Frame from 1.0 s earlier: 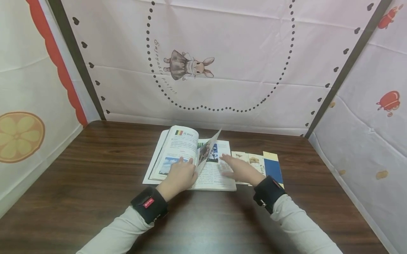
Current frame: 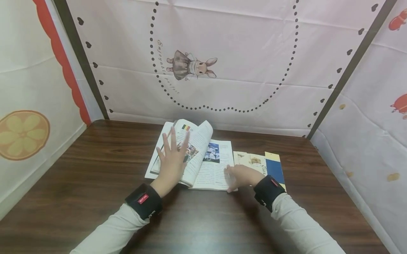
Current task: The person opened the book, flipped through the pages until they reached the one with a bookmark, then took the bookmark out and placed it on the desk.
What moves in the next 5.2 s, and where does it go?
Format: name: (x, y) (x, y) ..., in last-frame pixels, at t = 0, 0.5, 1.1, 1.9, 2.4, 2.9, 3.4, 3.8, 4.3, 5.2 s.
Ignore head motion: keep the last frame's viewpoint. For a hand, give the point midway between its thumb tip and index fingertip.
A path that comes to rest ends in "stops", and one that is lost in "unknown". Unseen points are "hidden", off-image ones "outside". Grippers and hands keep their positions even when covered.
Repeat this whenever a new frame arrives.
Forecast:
light blue bookmark: hidden hidden hidden (209, 170) (209, 170) (209, 170) (209, 170) (209, 170) (209, 170) (199, 159)
left hand: (181, 148) (184, 174) (187, 171) (191, 174) (191, 172) (187, 163) (170, 151) (183, 160) (182, 167) (184, 168)
right hand: (218, 179) (218, 179) (220, 173) (215, 159) (219, 155) (214, 177) (214, 178) (214, 177) (214, 178) (202, 161)

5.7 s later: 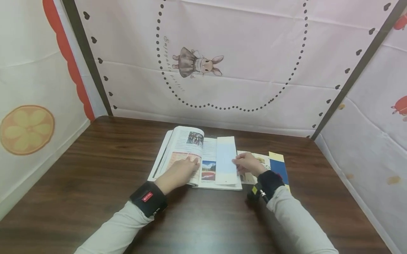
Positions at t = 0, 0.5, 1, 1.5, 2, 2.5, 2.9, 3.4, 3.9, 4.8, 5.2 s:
light blue bookmark: (226, 161) (275, 170) (280, 173) stops
left hand: (189, 166) (191, 167) (190, 167) (191, 166) (191, 167) (191, 167) (189, 172) (197, 177) (195, 174) (188, 162) (173, 145)
right hand: (225, 161) (270, 170) (280, 176) (250, 168) (219, 177) (221, 178) (222, 178) (220, 167) (210, 156) (220, 180) (220, 180)

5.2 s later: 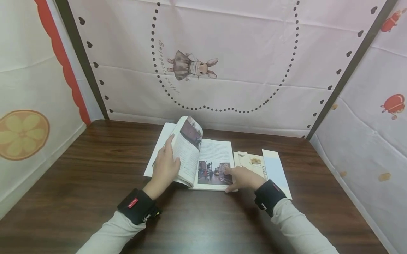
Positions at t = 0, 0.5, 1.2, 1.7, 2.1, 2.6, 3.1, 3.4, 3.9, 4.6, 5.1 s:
right hand: (216, 182) (217, 180) (221, 173) (212, 158) (212, 149) (218, 177) (217, 180) (217, 180) (218, 180) (220, 176) (220, 174)

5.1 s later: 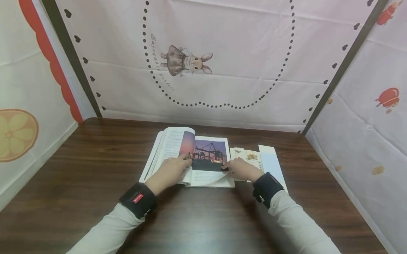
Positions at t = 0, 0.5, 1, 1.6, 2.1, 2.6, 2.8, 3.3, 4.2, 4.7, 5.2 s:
left hand: (181, 167) (190, 173) (189, 168) (187, 159) (174, 150) (181, 166) (181, 169) (183, 170) (188, 172) (186, 166) (182, 165)
right hand: (216, 172) (210, 157) (207, 151) (214, 171) (214, 178) (214, 178) (214, 177) (220, 175) (209, 155) (214, 168) (213, 175)

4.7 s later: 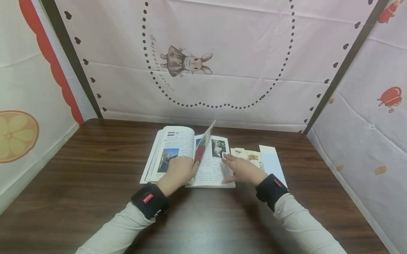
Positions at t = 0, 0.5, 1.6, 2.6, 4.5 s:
left hand: (186, 166) (182, 166) (179, 172) (190, 182) (182, 165)
right hand: (214, 169) (213, 176) (216, 173) (207, 157) (210, 178)

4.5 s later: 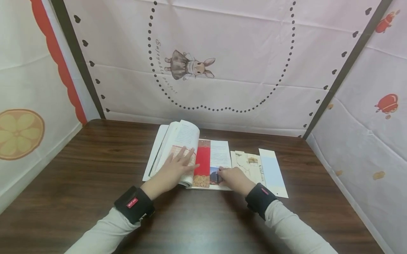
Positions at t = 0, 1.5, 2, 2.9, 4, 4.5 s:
red bookmark: (203, 163) (270, 163) (280, 172) stops
left hand: (183, 166) (186, 168) (186, 168) (186, 170) (185, 175) (173, 151)
right hand: (211, 179) (265, 174) (277, 183) (211, 180) (201, 152) (215, 180)

